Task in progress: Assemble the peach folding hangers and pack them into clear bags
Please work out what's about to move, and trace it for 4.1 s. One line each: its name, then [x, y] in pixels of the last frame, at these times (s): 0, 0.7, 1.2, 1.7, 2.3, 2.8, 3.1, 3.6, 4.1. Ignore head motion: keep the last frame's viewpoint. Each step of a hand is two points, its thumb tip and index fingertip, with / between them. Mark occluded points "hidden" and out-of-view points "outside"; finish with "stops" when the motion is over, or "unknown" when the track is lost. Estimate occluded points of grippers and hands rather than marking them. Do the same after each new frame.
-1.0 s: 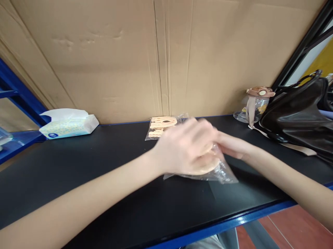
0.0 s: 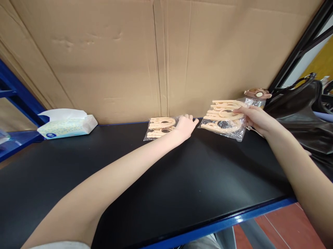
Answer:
clear plastic bag: [225, 119] [217, 122] [176, 127] [157, 128] [162, 126] [165, 126] stops
clear plastic bag: [165, 127] [166, 130] [160, 134] [154, 139] [163, 135] stops
left hand: [194, 131]/[194, 124] [177, 119]/[176, 119] unknown
right hand: [233, 117]/[230, 111] [223, 118]/[213, 112] [184, 120]/[178, 120] [165, 117]/[165, 112] [161, 118]/[164, 117] [162, 154]/[158, 140] [164, 164]/[163, 146] stops

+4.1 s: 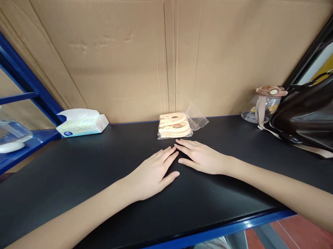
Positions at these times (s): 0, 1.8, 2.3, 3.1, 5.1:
clear plastic bag: [180, 124] [130, 173] [181, 122] [233, 126] [233, 126]
clear plastic bag: [176, 134] [176, 134] [176, 134] [184, 124] [210, 112]
left hand: [179, 173]/[179, 153] [127, 144]/[133, 148] [160, 103]/[164, 104] [172, 112]/[170, 112] [177, 118]/[178, 119]
right hand: [179, 162]/[174, 146] [188, 154]/[188, 141] [204, 110]/[201, 109] [204, 121]/[200, 125] [218, 109]/[221, 98]

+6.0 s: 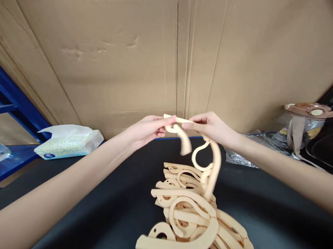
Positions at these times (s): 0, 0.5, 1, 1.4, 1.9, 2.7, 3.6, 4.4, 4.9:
peach folding hanger: [200, 142] [205, 148] [203, 137] [175, 122] [182, 140] [174, 148] [212, 129] [194, 125] [184, 128]
left hand: [179, 119]/[179, 126] [175, 121]/[173, 132] [165, 137]/[161, 145] [179, 124]/[183, 132] [189, 143]/[192, 138] [188, 124]/[182, 136] [190, 122]/[187, 132] [183, 132]/[182, 142] [184, 127]/[187, 133]
right hand: [183, 124]/[188, 133] [184, 128]/[184, 131] [184, 119]/[183, 127] [198, 111]/[208, 107] [195, 130]/[190, 129] [199, 135]/[200, 141] [201, 121]/[194, 121] [215, 111]/[219, 108] [205, 121]/[207, 122]

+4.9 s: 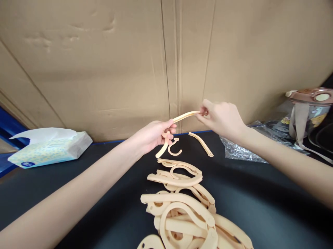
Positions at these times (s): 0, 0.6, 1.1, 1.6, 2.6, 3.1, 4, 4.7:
peach folding hanger: [174, 123] [166, 140] [137, 146] [142, 148] stops
peach folding hanger: [177, 173] [177, 173] [177, 173] [181, 174] [220, 154] [228, 134] [157, 123] [168, 132]
left hand: [175, 123]/[178, 130] [178, 125]/[180, 122] [157, 137]/[159, 137] [167, 167]/[164, 165] [175, 123]/[172, 137] [151, 137]/[148, 140] [138, 117]/[170, 124] [176, 138]/[184, 140]
right hand: [199, 114]/[202, 115] [196, 126]/[194, 132] [208, 125]/[207, 124] [218, 146]/[213, 153] [185, 129]/[186, 133] [200, 110]/[196, 116] [190, 122]/[190, 117] [192, 129]/[185, 125]

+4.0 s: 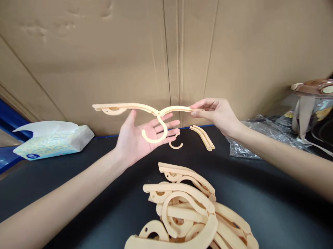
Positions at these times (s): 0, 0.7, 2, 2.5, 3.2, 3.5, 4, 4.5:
peach folding hanger: [158, 115] [169, 124] [203, 113] [229, 135] [174, 123] [178, 131] [139, 130] [146, 135]
peach hanger hook: hidden hidden [183, 127] [174, 135] [172, 137] [170, 139] [168, 140] [168, 140]
left hand: [138, 109]/[171, 116] [177, 130]/[185, 131] [179, 119]/[178, 128] [181, 136]/[172, 143] [175, 125]/[177, 128] [181, 123]/[183, 133] [145, 128]/[143, 132] [176, 171]/[173, 161]
right hand: [192, 114]/[191, 109] [193, 121]/[186, 117] [196, 111]/[192, 113] [199, 106]/[195, 112] [196, 116]/[194, 118] [195, 125]/[190, 128] [213, 113]/[214, 111] [220, 138]/[215, 142]

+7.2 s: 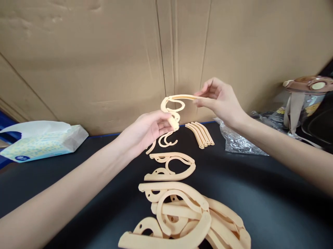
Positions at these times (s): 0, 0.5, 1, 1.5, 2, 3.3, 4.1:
peach folding hanger: [173, 105] [168, 135] [166, 130] [151, 125] [142, 129] [221, 131] [178, 110]
left hand: [173, 116]/[175, 114] [178, 123]/[186, 118] [180, 125]/[184, 135] [159, 128]/[152, 128] [154, 136]/[143, 133] [179, 114]/[179, 127] [173, 114]/[174, 120]
right hand: [194, 103]/[206, 94] [186, 115]/[186, 113] [189, 113]/[188, 115] [204, 112]/[206, 116] [204, 124]/[207, 127] [191, 108]/[192, 120] [198, 100]/[200, 97]

